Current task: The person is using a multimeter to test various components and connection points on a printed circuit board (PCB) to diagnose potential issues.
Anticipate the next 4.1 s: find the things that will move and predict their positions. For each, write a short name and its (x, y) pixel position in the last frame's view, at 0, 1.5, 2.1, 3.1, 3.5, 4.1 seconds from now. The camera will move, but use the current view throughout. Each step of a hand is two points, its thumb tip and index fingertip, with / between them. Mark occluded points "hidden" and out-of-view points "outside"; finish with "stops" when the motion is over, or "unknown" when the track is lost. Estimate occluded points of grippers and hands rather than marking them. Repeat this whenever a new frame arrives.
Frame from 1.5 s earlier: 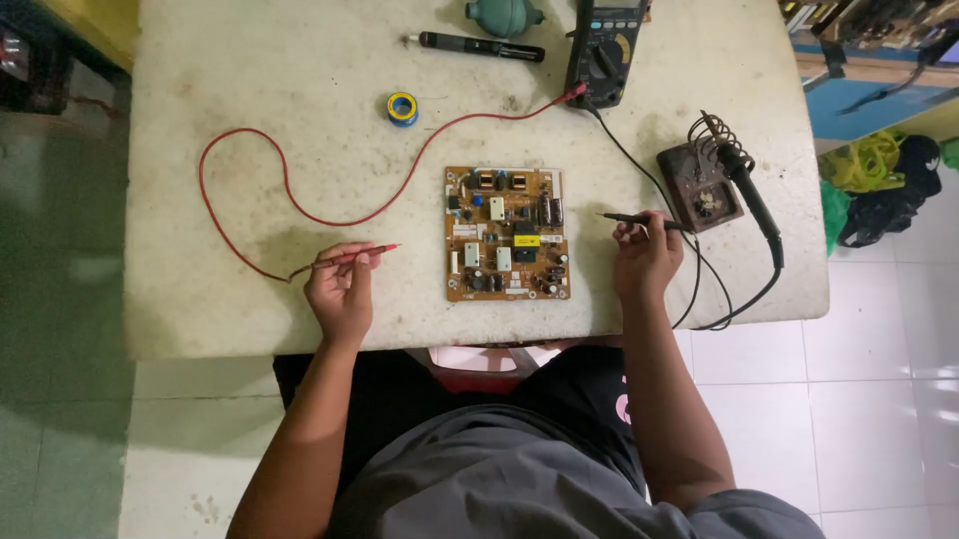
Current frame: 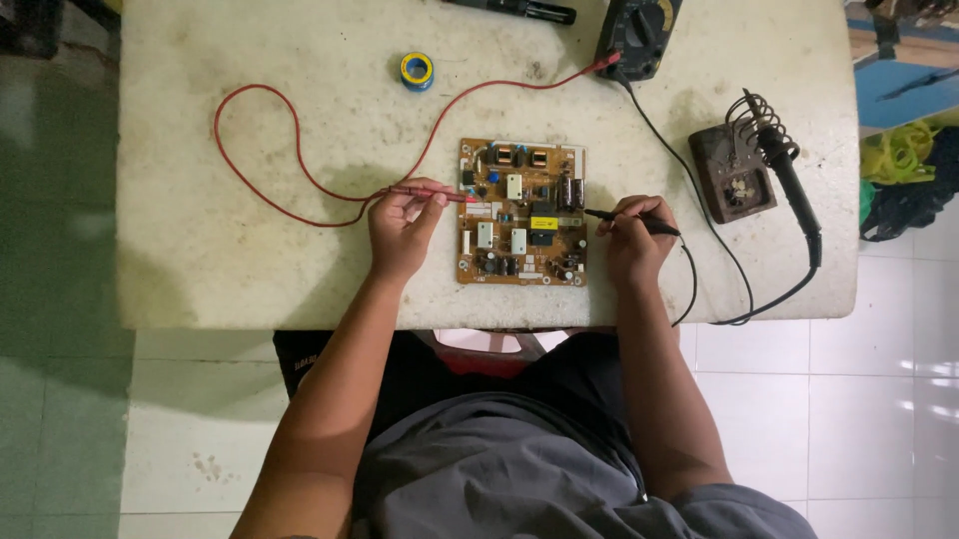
red multimeter probe: (435, 195) (453, 197) stops
black multimeter probe: (632, 222) (589, 223) (607, 229) (597, 230) (596, 229) (648, 93)
left hand: (444, 194)/(439, 188) (466, 199)/(461, 194) (471, 200)/(467, 197) (470, 200)/(466, 196) (470, 201)/(464, 195) (462, 195)/(463, 192)
right hand: (616, 217)/(627, 218) (570, 217)/(583, 221) (595, 220)/(605, 227) (586, 221)/(594, 227) (589, 221)/(595, 228) (657, 80)/(661, 18)

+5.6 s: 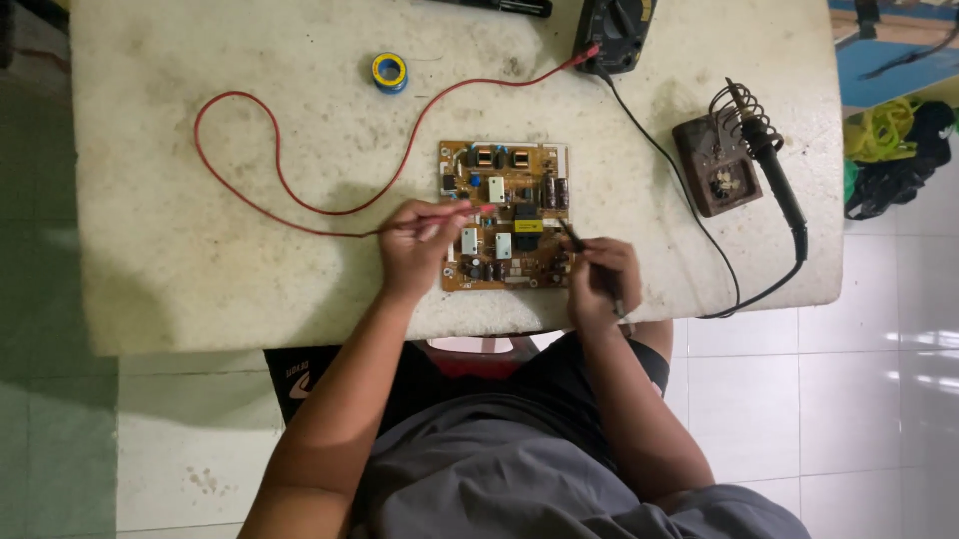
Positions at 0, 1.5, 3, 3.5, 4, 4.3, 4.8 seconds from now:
red multimeter probe: (447, 217) (456, 225) (444, 232) (425, 253) (478, 284) (474, 278) (484, 282)
black multimeter probe: (590, 262) (538, 269) (613, 243) (611, 258) (609, 261) (595, 247) (602, 249)
left hand: (464, 218)/(453, 211) (476, 231)/(467, 222) (462, 237)/(454, 225) (443, 256)/(436, 248) (504, 285)/(498, 282) (501, 280)/(496, 274) (508, 280)/(503, 277)
right hand: (575, 251)/(580, 256) (524, 269)/(529, 265) (608, 242)/(620, 245) (595, 254)/(609, 256) (587, 259)/(600, 261) (590, 252)/(598, 252) (584, 247)/(597, 250)

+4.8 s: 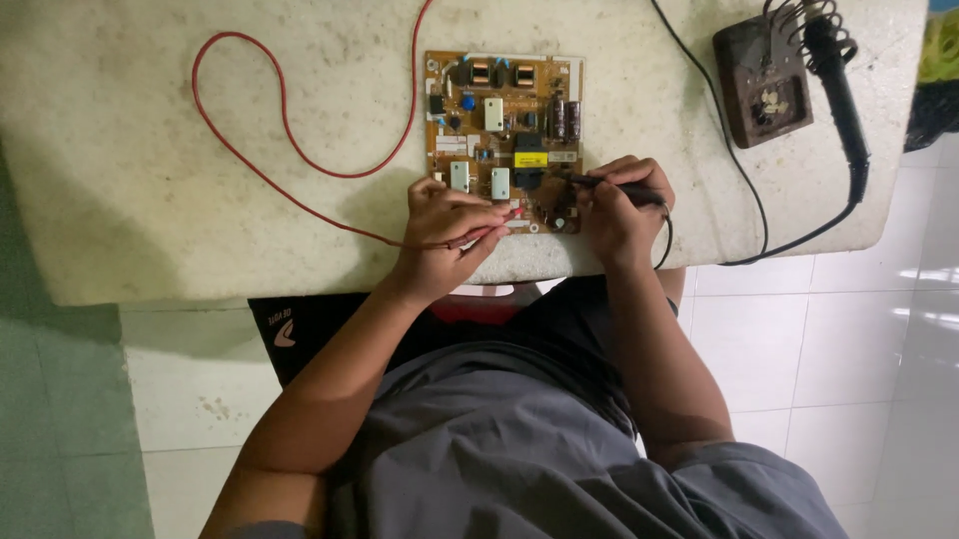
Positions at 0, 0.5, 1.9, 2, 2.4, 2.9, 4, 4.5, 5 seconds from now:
black multimeter probe: (617, 189) (600, 205) (589, 209) stops
right hand: (597, 187)/(612, 189) (582, 203)/(598, 209) (576, 205)/(587, 210) stops

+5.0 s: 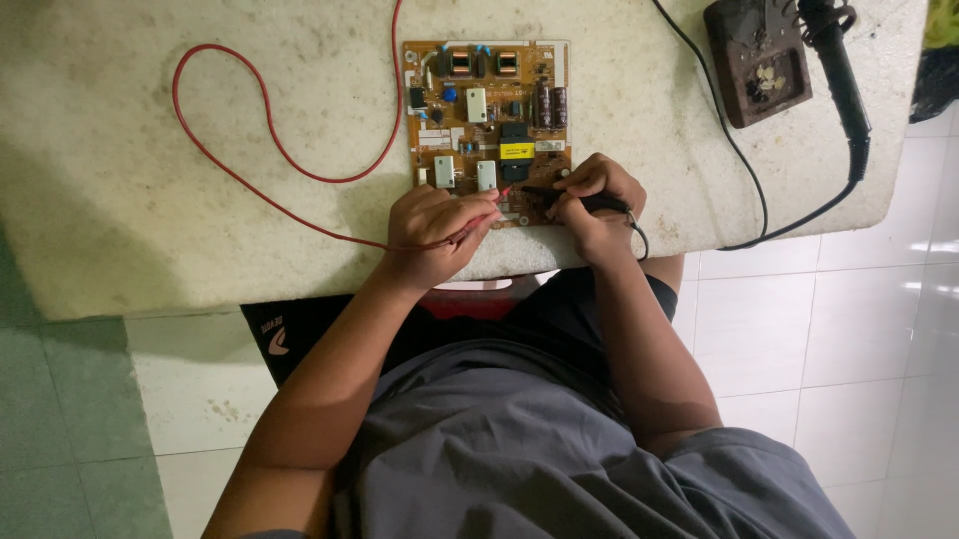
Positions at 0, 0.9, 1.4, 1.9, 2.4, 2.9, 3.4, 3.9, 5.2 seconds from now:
red multimeter probe: (475, 219) (475, 220) (462, 226) (460, 218) (464, 217) (466, 216) (430, 190) (425, 189) (449, 202)
black multimeter probe: (578, 198) (578, 197) (599, 171) (632, 172) (597, 206) (590, 202) stops
left hand: (493, 209)/(494, 209) (493, 210)/(494, 210) (492, 214)/(486, 215) (485, 207)/(479, 209) (484, 201)/(480, 204) (483, 202)/(479, 205) (448, 179)/(444, 177) (448, 174)/(437, 176) (461, 184)/(459, 187)
right hand: (564, 196)/(577, 203) (568, 193)/(579, 202) (610, 180)/(599, 168) (604, 168)/(628, 171) (578, 194)/(587, 205) (572, 193)/(580, 200) stops

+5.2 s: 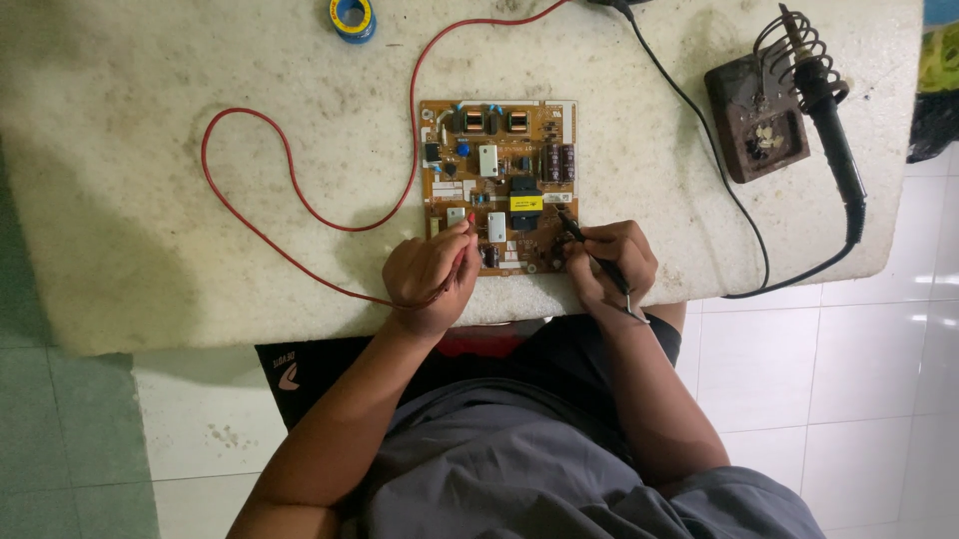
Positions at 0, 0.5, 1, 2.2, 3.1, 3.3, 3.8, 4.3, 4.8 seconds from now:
red multimeter probe: (460, 252) (461, 251) (461, 251) (478, 269) (489, 274) stops
left hand: (472, 234)/(471, 238) (471, 234)/(472, 236) (474, 234)/(471, 236) (486, 260)/(486, 264) (503, 267)/(503, 270) stops

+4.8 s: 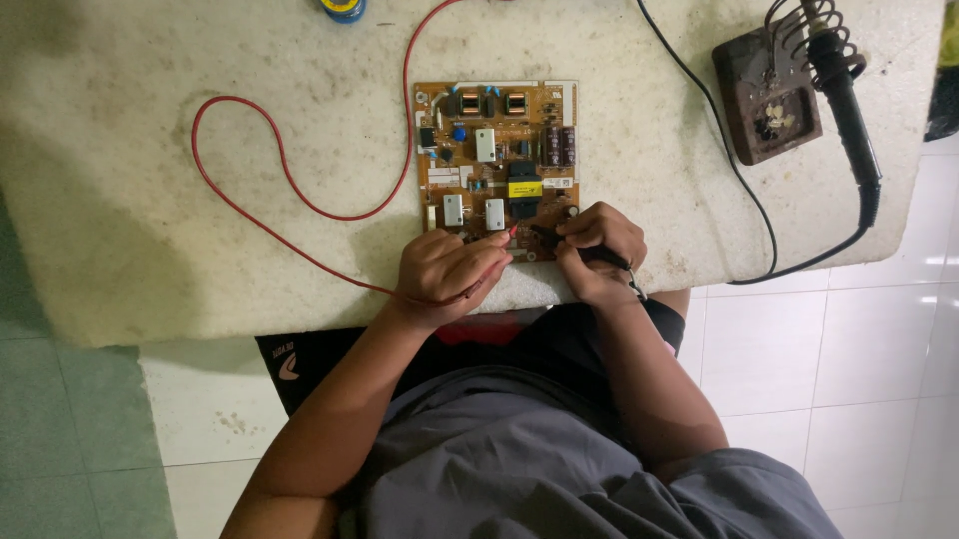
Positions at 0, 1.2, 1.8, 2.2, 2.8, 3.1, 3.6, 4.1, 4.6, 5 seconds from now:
red multimeter probe: (490, 260) (491, 266) (495, 270) (496, 270) (496, 269) (496, 270) (496, 272) (496, 271) (494, 270) (500, 278)
black multimeter probe: (581, 246) (583, 281) (582, 280) (583, 279) (582, 278) (581, 277) (581, 277) (581, 277) (602, 272) (614, 232)
left hand: (502, 253)/(501, 256) (505, 261)/(504, 262) (511, 266)/(509, 266) (510, 265)/(509, 264) (511, 264)/(508, 263) (510, 262)/(509, 263) (511, 267)/(510, 266) (511, 266)/(510, 265) (509, 266)/(508, 268) (513, 273)/(512, 273)
right hand: (561, 237)/(571, 250) (567, 268)/(571, 283) (561, 269)/(570, 283) (561, 269)/(571, 282) (562, 268)/(570, 280) (562, 268)/(571, 282) (564, 267)/(570, 281) (564, 267)/(571, 283) (575, 262)/(592, 275) (586, 227)/(603, 234)

